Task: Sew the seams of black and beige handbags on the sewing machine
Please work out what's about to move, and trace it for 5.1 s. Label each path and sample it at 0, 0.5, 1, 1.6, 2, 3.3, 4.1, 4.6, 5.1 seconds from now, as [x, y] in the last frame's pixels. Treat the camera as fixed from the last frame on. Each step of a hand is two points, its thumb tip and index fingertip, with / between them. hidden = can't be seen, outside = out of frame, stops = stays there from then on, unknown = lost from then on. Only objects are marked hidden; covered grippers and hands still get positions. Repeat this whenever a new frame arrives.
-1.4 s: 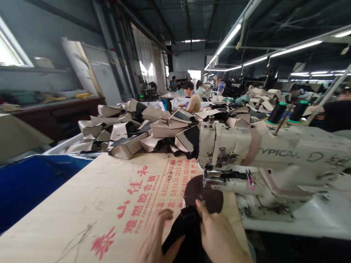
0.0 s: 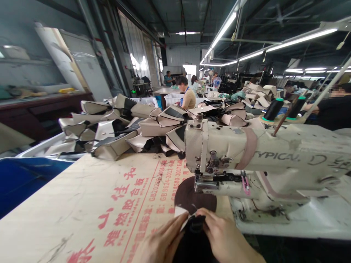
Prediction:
black and beige handbag: [192, 241] [191, 243] [198, 244] [192, 250] [199, 257] [180, 224] [177, 204] [159, 210] [160, 211]
left hand: [180, 232]/[189, 216] [183, 216]/[196, 211] [197, 222]/[191, 234] [204, 212]/[196, 227] [191, 241]/[200, 221] [189, 182]/[186, 192] unknown
right hand: [207, 223]/[195, 214] [209, 219]/[196, 212] [209, 232]/[203, 238] [212, 228]/[202, 222] [213, 230]/[204, 227] [200, 197]/[194, 202] [198, 185]/[194, 195] [197, 188]/[192, 191] [197, 187]/[193, 195]

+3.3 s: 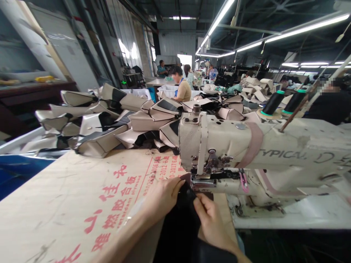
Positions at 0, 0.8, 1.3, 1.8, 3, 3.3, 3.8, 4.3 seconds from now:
black and beige handbag: [174, 230] [171, 208] [150, 216] [152, 216] [150, 213] [150, 213] [151, 215] [154, 216]
right hand: [196, 200]/[190, 205] [194, 186]/[189, 197] [193, 189]/[187, 192] [193, 188]/[189, 196] [194, 184]/[190, 196] [194, 183]/[190, 195] [231, 193]/[228, 197] [298, 213]/[300, 198]

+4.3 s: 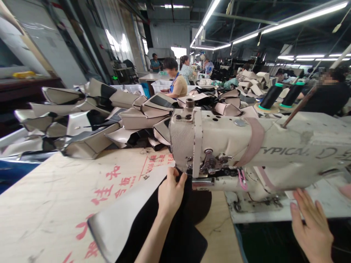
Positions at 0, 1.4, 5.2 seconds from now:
black and beige handbag: [147, 221] [150, 210] outside
left hand: [182, 174]/[179, 172] [179, 170]/[178, 165] unknown
right hand: [294, 207]/[296, 192] [291, 194]/[305, 181] [165, 224]/[162, 218]

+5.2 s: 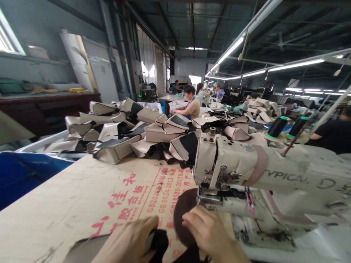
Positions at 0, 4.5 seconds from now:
black and beige handbag: [145, 250] outside
right hand: [185, 222]/[182, 219] [198, 241]/[189, 215]

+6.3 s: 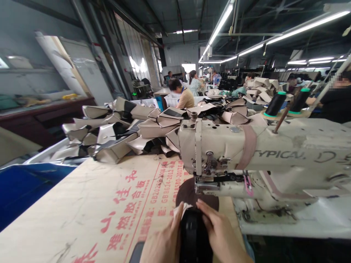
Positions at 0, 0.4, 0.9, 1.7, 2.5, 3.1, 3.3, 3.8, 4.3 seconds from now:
black and beige handbag: [191, 237] [181, 237] [186, 231] [189, 231] [190, 233] [189, 235] [189, 235] [188, 241] [174, 241]
right hand: [205, 216]/[196, 203] [200, 214]/[193, 201] [196, 212]/[189, 203] [192, 214]/[201, 218] [199, 203]/[197, 204] [197, 206]/[196, 208] [197, 210]/[193, 205] [198, 207]/[195, 208] [198, 209]/[195, 213]

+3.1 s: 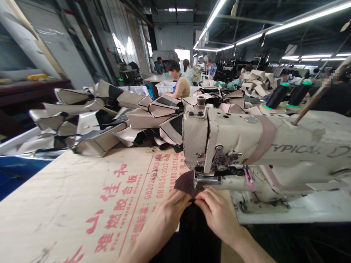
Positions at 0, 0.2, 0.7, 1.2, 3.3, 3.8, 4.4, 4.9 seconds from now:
black and beige handbag: [191, 235] [191, 234] [189, 240] [175, 244] [170, 243] [169, 202] [152, 196] [155, 194]
left hand: [189, 205]/[195, 204] [188, 204]/[194, 205] [175, 220]/[190, 194] [183, 210]/[195, 196] [173, 207]/[161, 220] unknown
right hand: [198, 203]/[197, 205] [199, 207]/[194, 201] [201, 204]/[197, 205] [200, 206]/[197, 210] [197, 201]/[196, 209] [200, 181]/[194, 189] [199, 182]/[194, 188] [197, 182]/[190, 185]

